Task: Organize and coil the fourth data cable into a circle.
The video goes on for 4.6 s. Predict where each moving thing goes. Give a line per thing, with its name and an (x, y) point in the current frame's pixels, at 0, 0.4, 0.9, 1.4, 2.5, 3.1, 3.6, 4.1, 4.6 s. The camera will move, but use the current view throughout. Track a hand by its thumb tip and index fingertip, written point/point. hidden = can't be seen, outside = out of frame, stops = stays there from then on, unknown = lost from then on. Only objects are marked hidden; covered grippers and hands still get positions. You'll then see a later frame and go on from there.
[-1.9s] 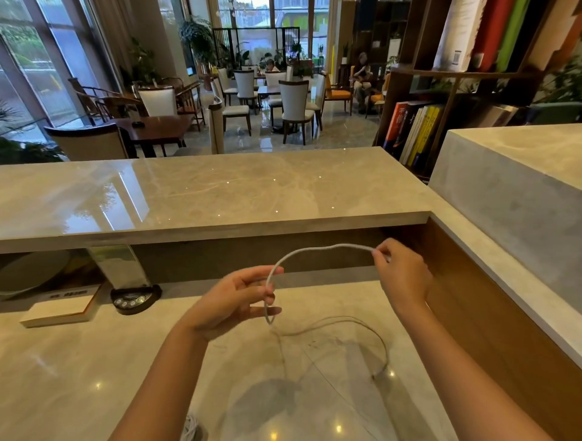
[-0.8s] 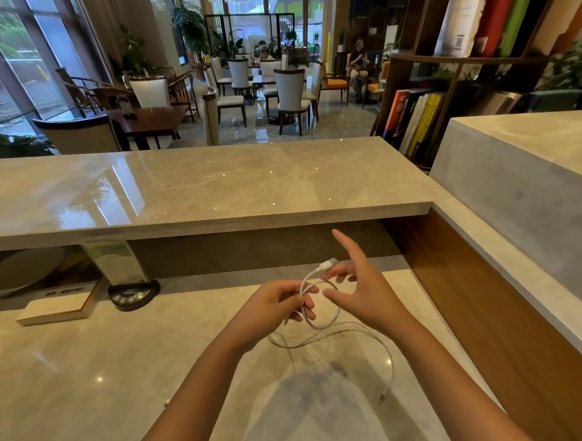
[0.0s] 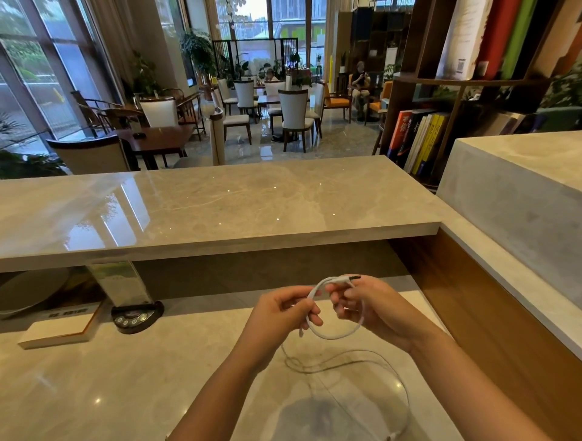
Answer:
white data cable: (327, 323) (335, 324) (333, 330) (330, 327) (291, 283) (311, 294) (297, 289) (288, 278) (284, 288)
left hand: (310, 300)/(325, 291) (320, 302)/(335, 295) (323, 299)/(330, 304) (320, 303)/(337, 308) (271, 248)/(285, 252) (292, 280)/(305, 289) (292, 279)/(308, 279) (273, 270)/(285, 266) (262, 269)/(272, 269)
right hand: (334, 293)/(323, 299) (340, 280)/(338, 277) (343, 281)/(341, 280) (345, 272)/(341, 272) (326, 326)/(326, 347) (339, 252)/(348, 267) (295, 275)/(287, 265) (297, 310)/(288, 284) (351, 327)/(350, 342)

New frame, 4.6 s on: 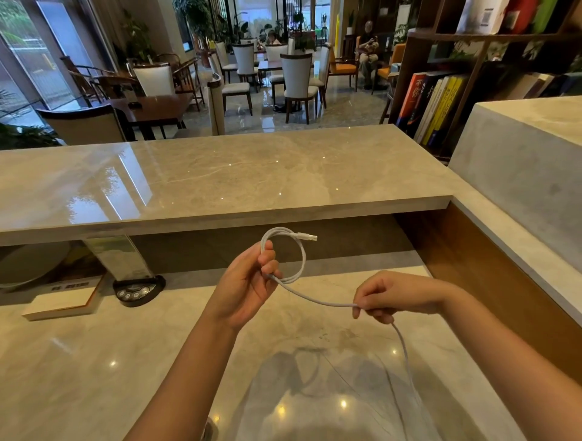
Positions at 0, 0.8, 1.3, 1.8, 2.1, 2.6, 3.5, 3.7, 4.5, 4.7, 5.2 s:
white data cable: (286, 264) (299, 280) (291, 269) (275, 262) (301, 271) (310, 285) (325, 291) (327, 290) (317, 306) (320, 308) (318, 294)
left hand: (262, 244)/(273, 244) (286, 272)/(302, 278) (278, 263)/(294, 256) (255, 260)/(265, 254) (277, 265)/(288, 261) (289, 273)/(299, 274) (304, 280)/(313, 281) (306, 280)/(317, 285) (307, 282)/(319, 297) (306, 275)/(321, 294) (297, 275)/(320, 283)
right hand: (354, 303)/(353, 318) (306, 234)/(296, 241) (300, 303)/(288, 271) (333, 299)/(333, 301) (350, 281)/(351, 274) (338, 294)/(326, 295) (378, 265)/(376, 263) (379, 258)/(374, 256) (327, 292)/(317, 278) (315, 289)/(314, 282) (321, 272)/(312, 276)

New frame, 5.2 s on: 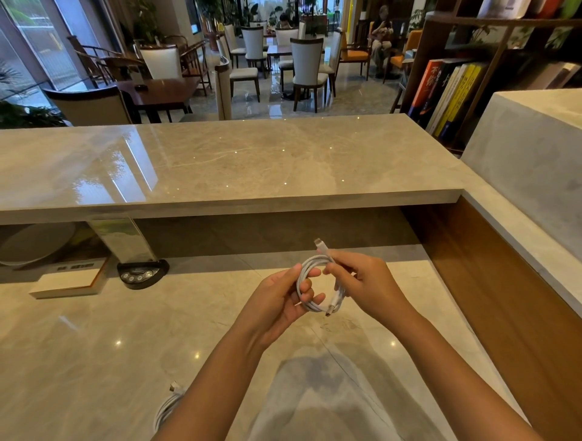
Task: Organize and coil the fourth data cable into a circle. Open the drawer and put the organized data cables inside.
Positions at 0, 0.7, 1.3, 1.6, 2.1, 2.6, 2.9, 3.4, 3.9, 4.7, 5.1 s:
white data cable: (321, 284) (328, 290) (302, 305) (271, 333) (168, 384) (184, 416) (182, 423) (176, 423) stops
left hand: (301, 264)/(323, 273) (309, 273)/(324, 262) (287, 290)/(300, 278) (249, 325)/(260, 308) (138, 405)/(140, 378) (159, 426)/(162, 405) (159, 434)/(160, 411) outside/(160, 408) (161, 435)/(167, 397) outside/(281, 426) outside/(280, 428)
right hand: (325, 262)/(316, 265) (336, 277)/(337, 280) (315, 296)/(313, 303) (283, 319)/(281, 324) (184, 371)/(181, 367) (198, 395)/(199, 392) (194, 403)/(194, 387) (190, 438)/(185, 398) (200, 430)/(202, 396) outside outside

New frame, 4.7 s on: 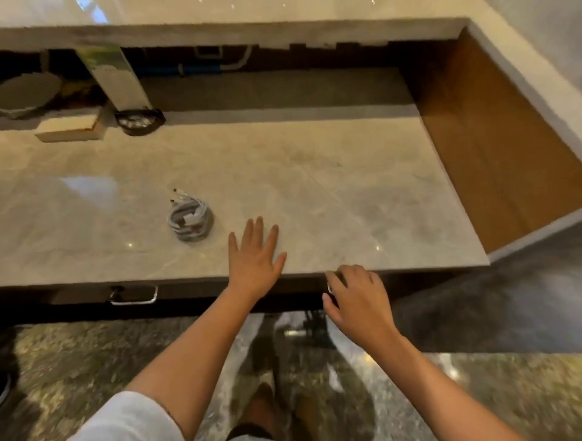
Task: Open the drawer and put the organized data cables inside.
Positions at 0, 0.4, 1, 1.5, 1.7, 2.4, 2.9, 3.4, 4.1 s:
wood-front drawer with metal handle: (350, 280) (351, 282) (360, 303) (370, 366) (370, 370) (356, 362) stops
left hand: (283, 250)/(273, 224) (279, 252)/(272, 226) (274, 265)/(256, 235) (267, 273)/(251, 243) (264, 273)/(251, 244) (242, 267)/(242, 239) stops
right hand: (328, 299)/(334, 281) (331, 314)/(336, 288) (328, 349)/(340, 317) (335, 423)/(348, 382) (336, 422)/(350, 388) (295, 304)/(291, 300) (221, 206)/(194, 195) (215, 218)/(188, 218) (203, 212)/(198, 215)

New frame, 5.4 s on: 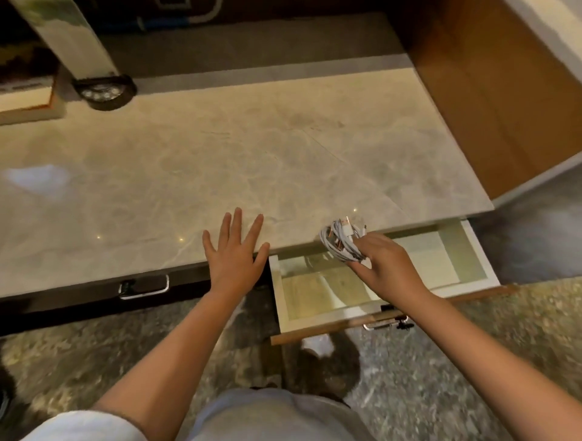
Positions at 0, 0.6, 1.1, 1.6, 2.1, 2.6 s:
white data cable: (344, 238) (311, 267) (311, 269) (312, 271) (317, 265) (317, 265)
stack of coiled white cables: (342, 243) (310, 270) (310, 273) (312, 276) (316, 269) (316, 269)
wood-front drawer with metal handle: (387, 316) (387, 316) (387, 316) (387, 316) (391, 313) (381, 288)
left hand: (264, 241)/(257, 213) (263, 240)/(256, 212) (263, 240)/(256, 213) (263, 240)/(257, 213) (265, 240)/(258, 212) (279, 227)/(263, 201)
right hand: (349, 266)/(350, 257) (331, 288)/(323, 279) (327, 293)/(324, 282) (323, 288)/(323, 272) (366, 357)/(369, 327) (355, 328)/(361, 297)

